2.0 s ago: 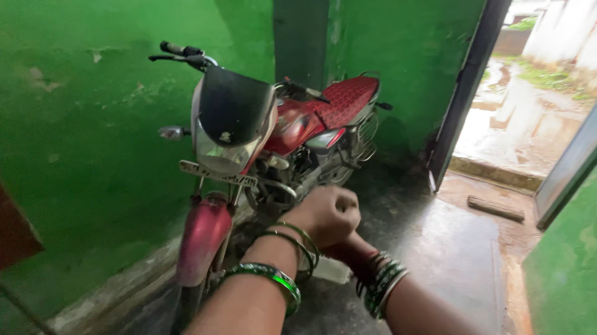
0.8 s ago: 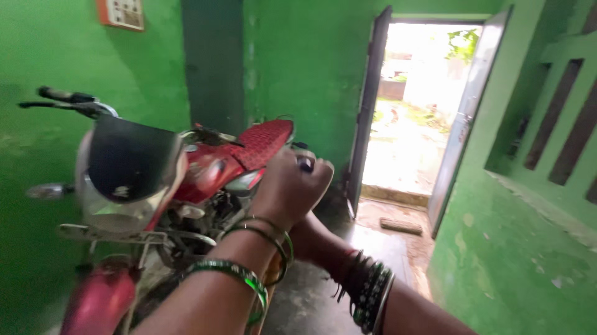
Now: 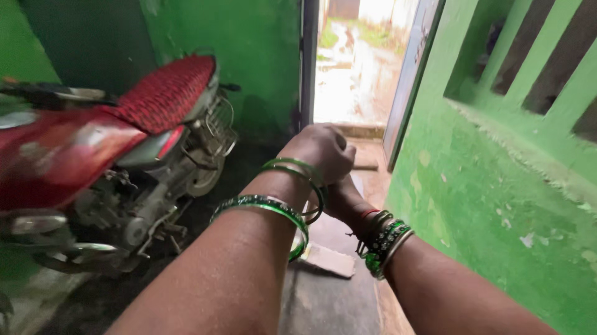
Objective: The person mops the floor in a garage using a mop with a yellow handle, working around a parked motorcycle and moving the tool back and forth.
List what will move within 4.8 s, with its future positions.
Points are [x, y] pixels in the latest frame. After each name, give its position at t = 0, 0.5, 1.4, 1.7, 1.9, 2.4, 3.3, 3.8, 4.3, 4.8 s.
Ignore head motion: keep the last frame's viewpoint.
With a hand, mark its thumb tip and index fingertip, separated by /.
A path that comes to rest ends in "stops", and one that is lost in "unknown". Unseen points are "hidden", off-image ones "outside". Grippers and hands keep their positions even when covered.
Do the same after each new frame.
flat mop with yellow handle: [319, 244] [317, 221] [346, 214] [344, 219] [347, 221] [342, 201] [319, 128] [332, 167] [330, 160] [336, 175]
left hand: [356, 148]/[348, 154] [339, 145]/[333, 159] [383, 148]/[372, 149] [389, 169]/[379, 166] [397, 163]/[384, 164] [387, 116]/[375, 132] [352, 39]/[345, 51] [349, 135]/[343, 137] [343, 109]/[331, 111] [359, 143]/[355, 141]
right hand: [310, 172]/[311, 169] [304, 182]/[309, 174] [359, 171]/[342, 167] [366, 176]/[345, 174] [364, 176]/[351, 170] [341, 152]/[342, 149] [311, 87]/[314, 92] [330, 153]/[327, 154] [327, 130]/[325, 132] [353, 158]/[340, 159]

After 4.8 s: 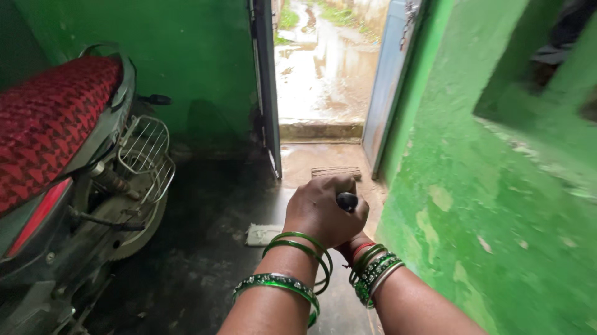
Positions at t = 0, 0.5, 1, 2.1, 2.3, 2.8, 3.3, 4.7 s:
flat mop with yellow handle: [322, 233] outside outside outside outside outside outside [210, 231]
left hand: [363, 203]/[353, 193] [425, 315]/[395, 277] outside unknown
right hand: [340, 188]/[322, 189] [360, 247]/[338, 238] outside outside outside [337, 288]/[335, 278] [252, 249]/[262, 239] [192, 228]/[197, 209]

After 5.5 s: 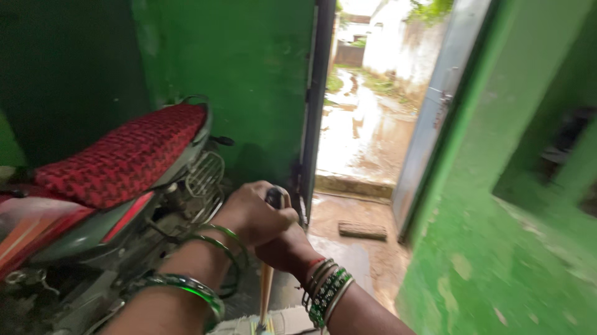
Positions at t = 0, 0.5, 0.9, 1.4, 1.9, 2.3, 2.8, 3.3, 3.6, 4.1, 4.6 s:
flat mop with yellow handle: [267, 274] [318, 257] [345, 243] [355, 251] [323, 253] [301, 296] outside outside outside outside outside
left hand: [291, 214]/[285, 211] [374, 186]/[356, 193] [394, 202]/[378, 200] [387, 229]/[377, 223] [329, 244]/[321, 242] [310, 260]/[301, 259] [299, 270]/[287, 279] [339, 234]/[324, 254] [334, 222]/[318, 249] [299, 259]/[289, 286] outside
right hand: [255, 238]/[254, 224] [306, 229]/[308, 223] [336, 220]/[339, 206] [352, 231]/[351, 228] [297, 259]/[300, 250] [279, 271]/[281, 267] [242, 315]/[255, 294] [268, 260]/[272, 236] [283, 239]/[277, 226] [246, 280]/[258, 250] [309, 296]/[290, 283]

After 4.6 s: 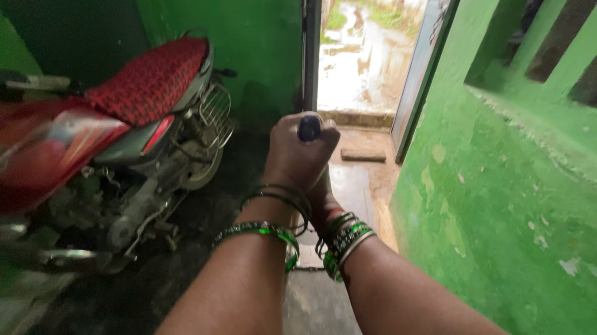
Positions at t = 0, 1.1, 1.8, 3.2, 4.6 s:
flat mop with yellow handle: [300, 223] outside outside outside hidden
left hand: [331, 127]/[320, 144] [249, 300]/[237, 314] unknown
right hand: [306, 149]/[293, 142] [211, 291]/[223, 263] outside [61, 264]/[12, 277] outside

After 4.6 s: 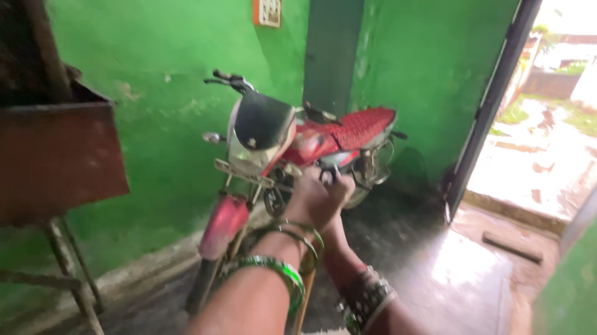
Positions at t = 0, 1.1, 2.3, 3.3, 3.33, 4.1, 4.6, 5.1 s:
flat mop with yellow handle: [310, 270] [208, 252] [109, 262] [91, 273] [95, 271] [204, 270] [144, 243] [82, 266]
left hand: [348, 179]/[345, 192] [233, 124]/[229, 142] [137, 119]/[137, 138] [103, 144]/[98, 165] [107, 144]/[103, 166] [214, 118]/[212, 135] [194, 123]/[186, 138] [117, 174]/[112, 187]
right hand: [310, 199]/[310, 190] [199, 177]/[213, 173] [126, 172]/[128, 170] [70, 202]/[83, 181] [74, 202]/[87, 181] [173, 189]/[180, 187] [155, 169]/[166, 171] [76, 210]/[90, 204]

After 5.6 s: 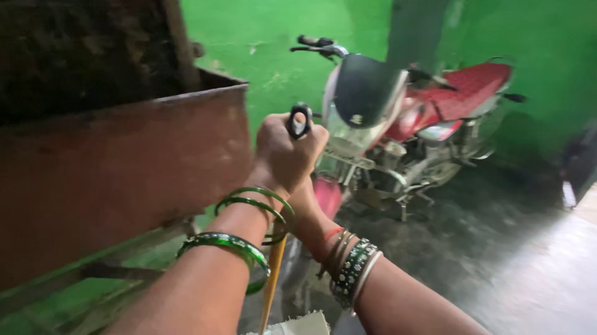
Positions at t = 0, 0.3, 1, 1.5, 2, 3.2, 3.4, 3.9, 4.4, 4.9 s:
flat mop with yellow handle: [278, 247] [366, 248] outside [493, 291] [493, 291] [532, 252] [553, 239] [577, 221] [578, 224] [586, 191]
left hand: [317, 129]/[309, 148] [430, 121]/[421, 145] outside [562, 261]/[552, 260] [588, 232]/[567, 235] outside outside outside outside outside
right hand: [266, 166]/[265, 155] [363, 157]/[355, 152] [568, 181]/[574, 178] [486, 251]/[481, 246] [498, 234]/[502, 223] [527, 189]/[531, 177] [551, 182]/[550, 172] [579, 165]/[570, 156] [592, 141]/[581, 135] outside/[593, 133]

